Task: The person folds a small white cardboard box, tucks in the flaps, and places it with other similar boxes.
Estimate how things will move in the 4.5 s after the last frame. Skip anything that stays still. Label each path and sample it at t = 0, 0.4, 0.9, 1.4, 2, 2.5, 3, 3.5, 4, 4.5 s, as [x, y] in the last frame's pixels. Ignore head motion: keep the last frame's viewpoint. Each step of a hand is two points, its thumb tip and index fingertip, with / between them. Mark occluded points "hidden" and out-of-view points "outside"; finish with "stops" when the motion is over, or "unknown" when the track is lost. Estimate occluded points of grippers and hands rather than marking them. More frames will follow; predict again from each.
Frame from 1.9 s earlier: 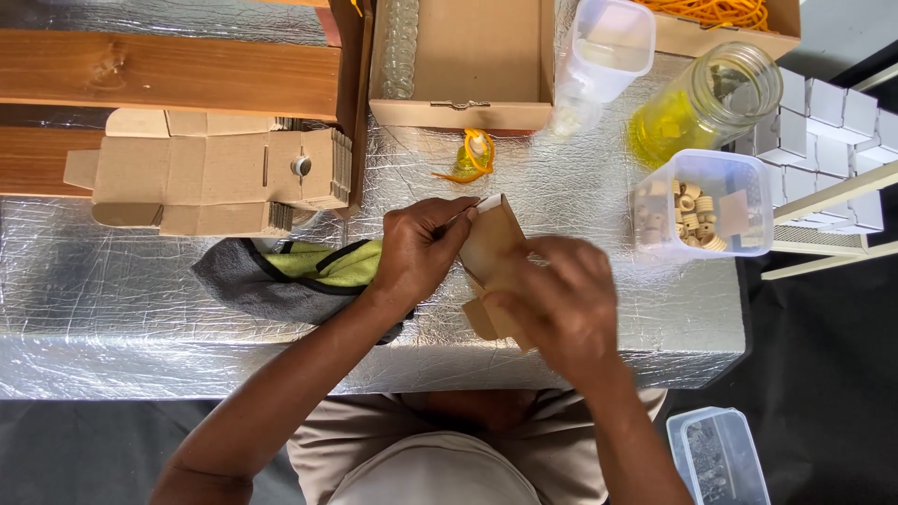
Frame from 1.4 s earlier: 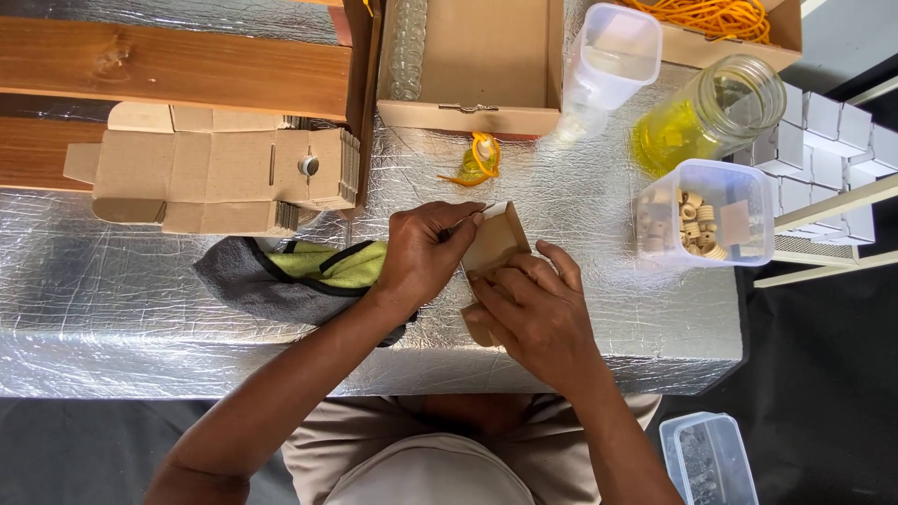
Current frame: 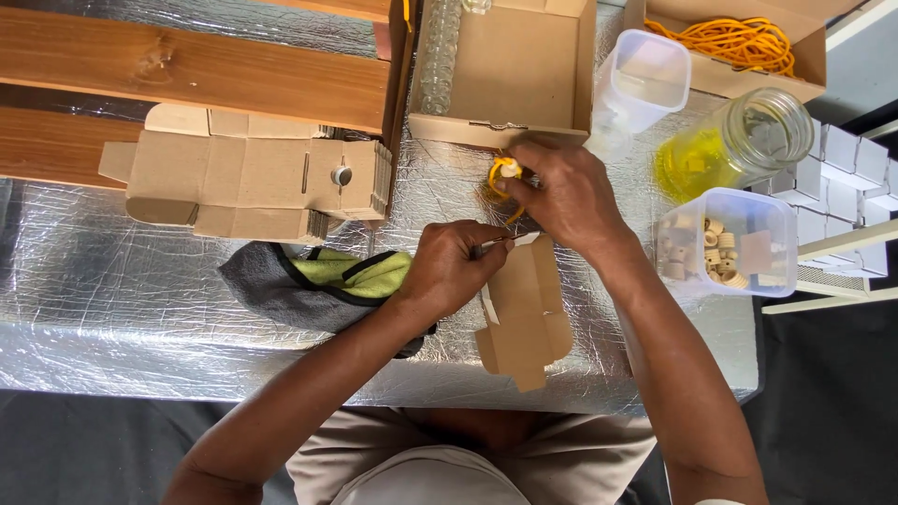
small white cardboard box with brown interior: [523, 306] [533, 294] [525, 287] [522, 282] [524, 254] [548, 286] [548, 291] [547, 293] [545, 290] [538, 290]
small yellow bottle with orange cord: [501, 182] [620, 208] [520, 239] [508, 245] [502, 238] [516, 248] [513, 252] [511, 251] [505, 253] [500, 246]
left hand: [503, 244]/[515, 232] [502, 234]/[509, 227] [487, 223]/[502, 213] [497, 230]/[506, 219] [488, 219]/[498, 204] [499, 237]/[510, 216] [500, 238]/[516, 221] [505, 232]/[517, 223] [503, 227]/[513, 216] [499, 223]/[508, 212]
right hand: [505, 182]/[503, 158] [624, 205]/[637, 179] [536, 236]/[542, 225] [514, 230]/[524, 198] [518, 273]/[540, 226] [525, 202]/[536, 198] [535, 230]/[528, 210] [538, 211]/[527, 198] [532, 232]/[509, 233] [532, 251]/[511, 252]

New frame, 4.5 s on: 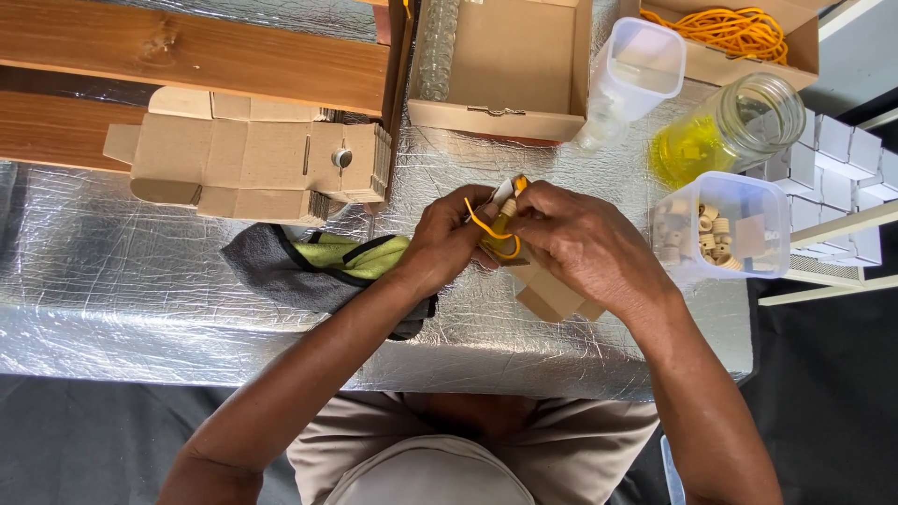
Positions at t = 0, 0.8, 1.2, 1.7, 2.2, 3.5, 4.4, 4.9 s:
small white cardboard box with brown interior: [536, 274] [522, 264] [531, 211] [524, 205] [514, 214] [520, 226] [504, 222] [520, 226]
small yellow bottle with orange cord: [498, 230] [489, 230] [483, 216] [481, 215] [483, 216] [481, 209] [493, 224] [500, 225]
left hand: [497, 208]/[506, 198] [502, 198]/[505, 174] [479, 194]/[473, 175] [471, 186]/[473, 176] [486, 196]/[472, 175] [512, 229]/[484, 185] [493, 203]/[494, 180] [494, 203]/[499, 177]
right hand: [530, 234]/[509, 235] [514, 238]/[486, 228] [489, 271]/[507, 249] [493, 243]/[486, 252] [498, 260]/[536, 186] [498, 291]/[550, 188] [487, 274]/[511, 187] [498, 273]/[524, 194]

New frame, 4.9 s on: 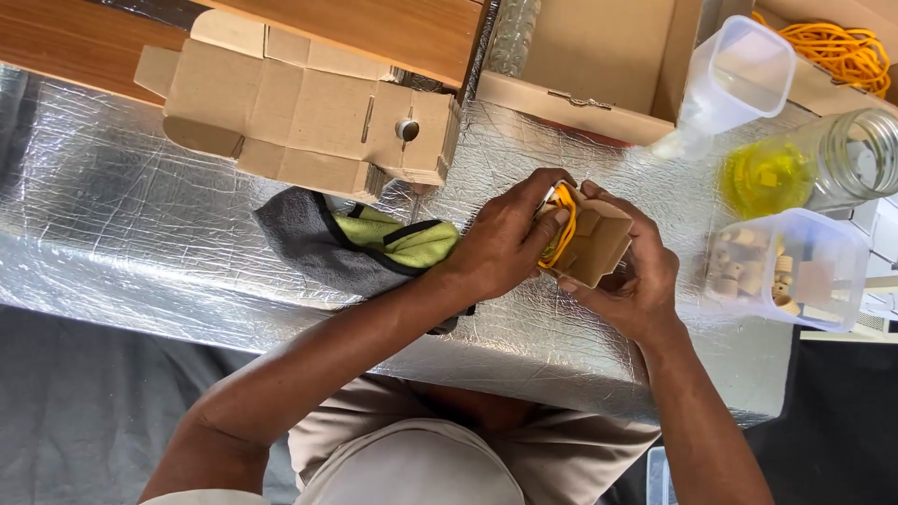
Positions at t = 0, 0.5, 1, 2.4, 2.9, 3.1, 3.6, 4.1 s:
small white cardboard box with brown interior: [584, 236] [579, 233] [577, 228] [598, 177] [572, 147] [575, 149] [590, 174] [593, 189]
small yellow bottle with orange cord: [558, 229] [562, 229] [591, 213] hidden hidden hidden hidden hidden
left hand: [557, 204]/[566, 176] [573, 205]/[573, 175] [573, 210]/[597, 157] [606, 220]/[631, 113] [574, 188]/[602, 112] [578, 190]/[601, 116] [585, 213]/[622, 139] [595, 233]/[631, 168]
right hand: [553, 283]/[599, 203] [549, 276]/[596, 200] [559, 269]/[614, 179] [582, 209]/[645, 143] [595, 231]/[663, 129] [622, 214]/[662, 133] [604, 199]/[615, 159] [635, 183]/[617, 167]

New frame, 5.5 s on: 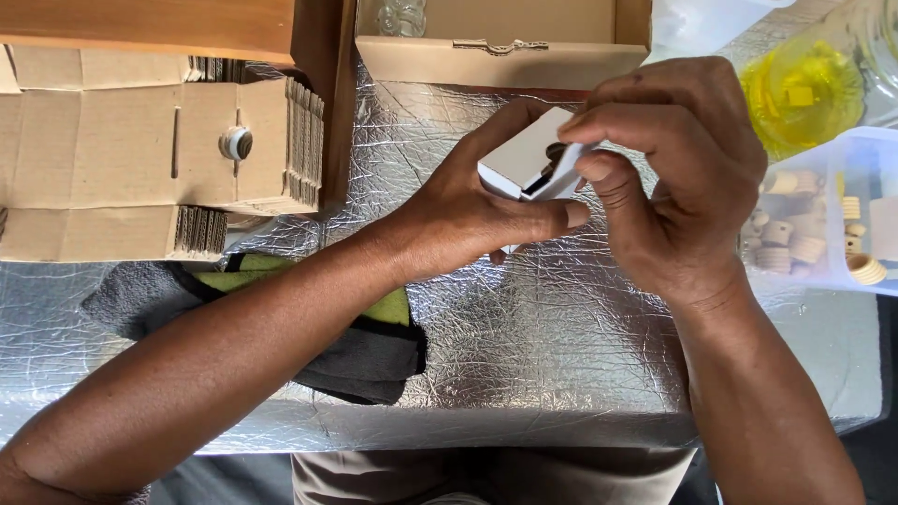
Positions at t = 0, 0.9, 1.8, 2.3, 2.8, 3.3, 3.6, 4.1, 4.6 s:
left hand: [578, 216]/[575, 141] [552, 218]/[570, 147] [547, 217]/[572, 142] [546, 215]/[573, 140] [545, 215]/[574, 141] [547, 215]/[574, 137] [574, 217]/[575, 89] [592, 228]/[588, 113] [583, 221]/[568, 118]
right hand: [585, 154]/[572, 127] [573, 147]/[566, 126] [572, 145]/[562, 122] [573, 144]/[563, 121] [574, 145]/[564, 121] [574, 145]/[564, 121] [579, 137]/[573, 128] [585, 131]/[587, 129] [572, 133]/[561, 119]

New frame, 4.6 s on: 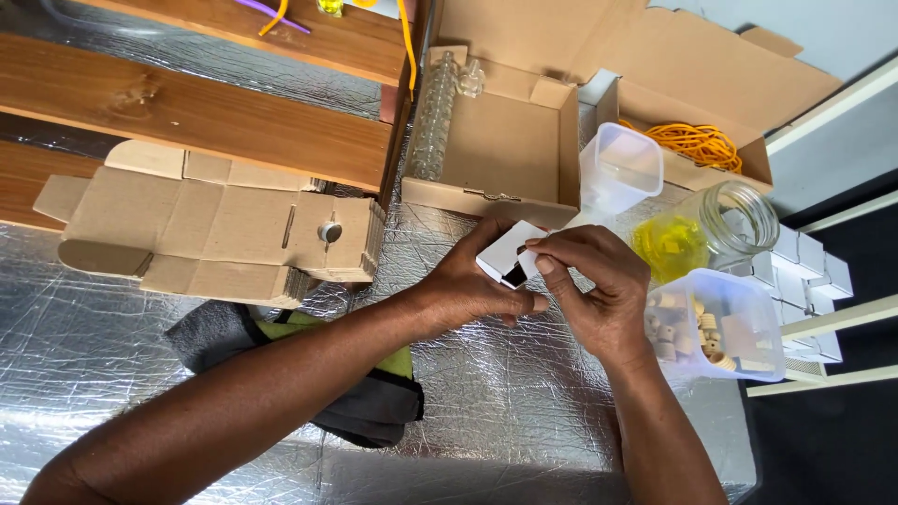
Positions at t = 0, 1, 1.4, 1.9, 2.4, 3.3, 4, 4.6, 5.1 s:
left hand: [544, 307]/[533, 243] [545, 306]/[542, 241] [544, 310]/[549, 250] [543, 311]/[552, 252] [543, 309]/[548, 240] [535, 313]/[542, 240] [539, 314]/[547, 244] [540, 321]/[551, 253] [543, 321]/[554, 254]
right hand: [539, 252]/[534, 244] [540, 261]/[535, 247] [548, 270]/[545, 257] [542, 279]/[542, 249] [531, 271]/[530, 247] [531, 276]/[537, 248] [540, 274]/[547, 255] [538, 281]/[547, 259] [540, 285]/[547, 266]

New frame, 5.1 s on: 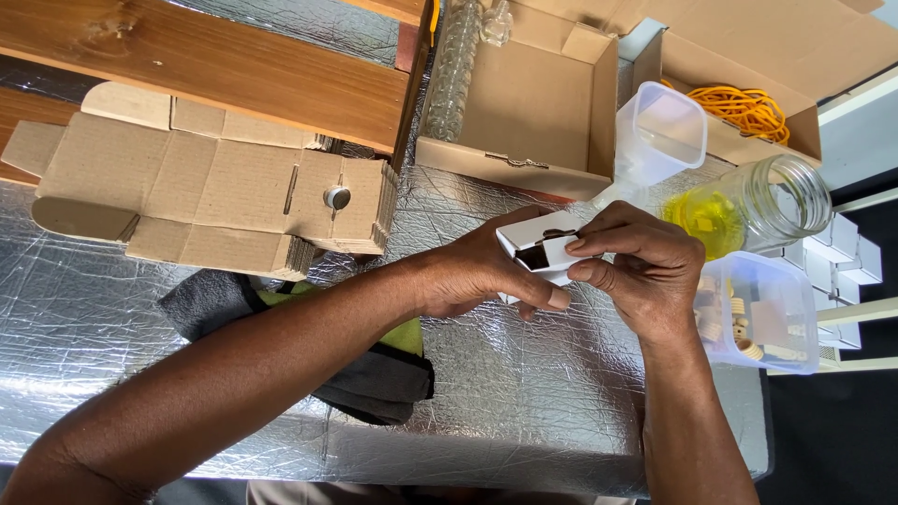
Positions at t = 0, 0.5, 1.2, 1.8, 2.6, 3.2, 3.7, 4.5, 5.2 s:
small white cardboard box with brown interior: [540, 247] [540, 251] [538, 250] [536, 247] [533, 249] [531, 249] [536, 241] [527, 224] [531, 235]
left hand: [571, 309]/[583, 232] [570, 310]/[581, 239] [553, 310]/[572, 227] [559, 297]/[574, 218] [555, 300]/[569, 228] [559, 297]/[557, 244] [561, 299]/[553, 207] [546, 272]/[529, 182] [543, 274]/[532, 190]
right hand: [566, 266]/[576, 246] [566, 272]/[578, 253] [563, 265]/[572, 254] [561, 257]/[564, 243] [568, 246]/[553, 245] [564, 249]/[545, 239] [566, 248]/[566, 233] [547, 244]/[559, 199] [556, 258]/[565, 213]

